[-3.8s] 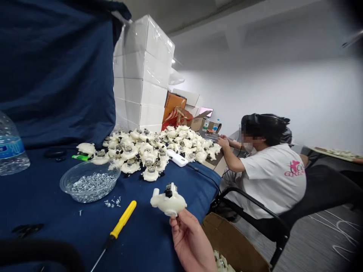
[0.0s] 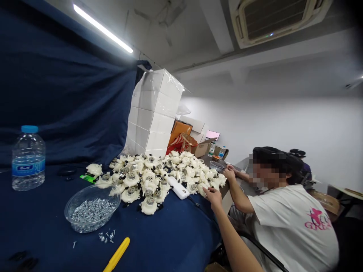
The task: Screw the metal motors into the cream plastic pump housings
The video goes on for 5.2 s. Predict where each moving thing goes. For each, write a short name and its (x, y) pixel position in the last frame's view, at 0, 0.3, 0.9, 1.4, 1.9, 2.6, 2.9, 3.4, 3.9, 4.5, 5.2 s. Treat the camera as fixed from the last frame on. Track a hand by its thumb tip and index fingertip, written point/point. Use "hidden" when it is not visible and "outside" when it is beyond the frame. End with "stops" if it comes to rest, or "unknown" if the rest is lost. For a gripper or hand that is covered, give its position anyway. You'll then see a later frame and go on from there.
cream pump housing with motor: hidden hidden hidden (146, 205) outside outside outside outside outside outside outside

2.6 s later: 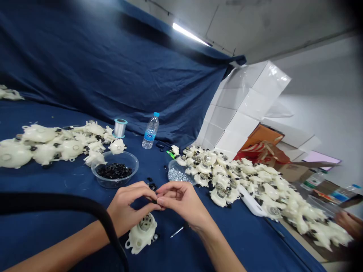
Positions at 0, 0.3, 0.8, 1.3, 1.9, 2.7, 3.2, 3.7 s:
small black plastic clip: (156, 201) (162, 195) (166, 193) (161, 217) (153, 225) (155, 225) hidden hidden
left hand: (159, 202)/(159, 202) (161, 222)/(160, 196) (135, 228)/(162, 184) (128, 239)/(156, 214) (137, 244)/(151, 220) (147, 224)/(149, 227) unknown
right hand: (154, 203)/(155, 193) (160, 200)/(163, 189) (164, 197)/(166, 190) (159, 222)/(158, 213) (153, 226)/(149, 226) (157, 232)/(160, 224) (165, 220)/(168, 211) (184, 197)/(185, 194)

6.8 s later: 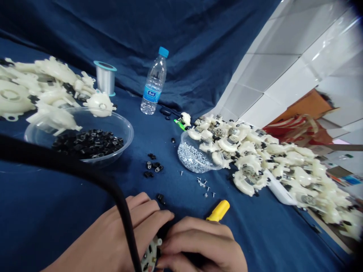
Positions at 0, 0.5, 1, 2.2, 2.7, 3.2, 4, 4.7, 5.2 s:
cream pump housing with motor: (150, 255) (151, 256) (149, 256) (153, 256) (156, 254) (156, 255) stops
yellow-handled screwdriver: (216, 215) (216, 215) (216, 215) (253, 241) (245, 225) (224, 238) (229, 231) (222, 237) (215, 236)
left hand: (155, 246)/(166, 237) (158, 248)/(162, 246) (153, 245)/(156, 248) (152, 253)/(153, 254) (154, 251)/(155, 254) (153, 255)/(155, 256) (156, 256)/(155, 260) (159, 259)/(158, 259) (158, 262)/(174, 217)
right hand: (159, 262)/(154, 253) (164, 255)/(157, 260) unknown

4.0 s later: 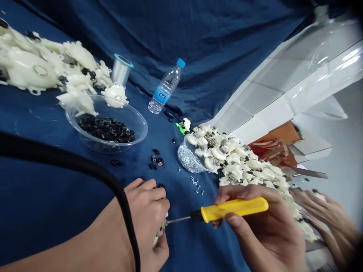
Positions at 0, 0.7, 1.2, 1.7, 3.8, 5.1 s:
yellow-handled screwdriver: (220, 212) (214, 220) (210, 221) (209, 216) (207, 217) hidden
left hand: (159, 230)/(158, 232) (162, 232)/(161, 232) (161, 234)/(174, 202) (171, 260)/(173, 208) (170, 247)/(170, 214) (169, 240)/(171, 207)
right hand: (227, 209)/(242, 200) (224, 220)/(203, 215) (218, 223)/(211, 231) (209, 217)/(209, 229) (197, 214)/(204, 231) unknown

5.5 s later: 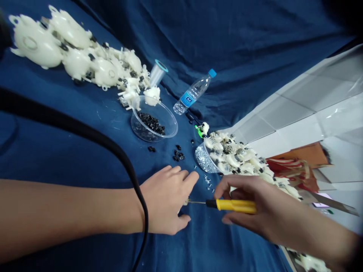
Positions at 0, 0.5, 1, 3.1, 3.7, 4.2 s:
yellow-handled screwdriver: (225, 205) (218, 197) (217, 202) (213, 201) (221, 196) (217, 196)
left hand: (188, 216)/(193, 189) (187, 211)/(192, 190) (187, 211)/(191, 191) (186, 210)/(191, 188) (184, 211)/(191, 191) (184, 208)/(191, 191)
right hand: (219, 212)/(216, 200) (207, 196)/(226, 213) (222, 209)/(217, 217) (225, 211)/(206, 205) (218, 205)/(216, 201) (209, 195)/(217, 208)

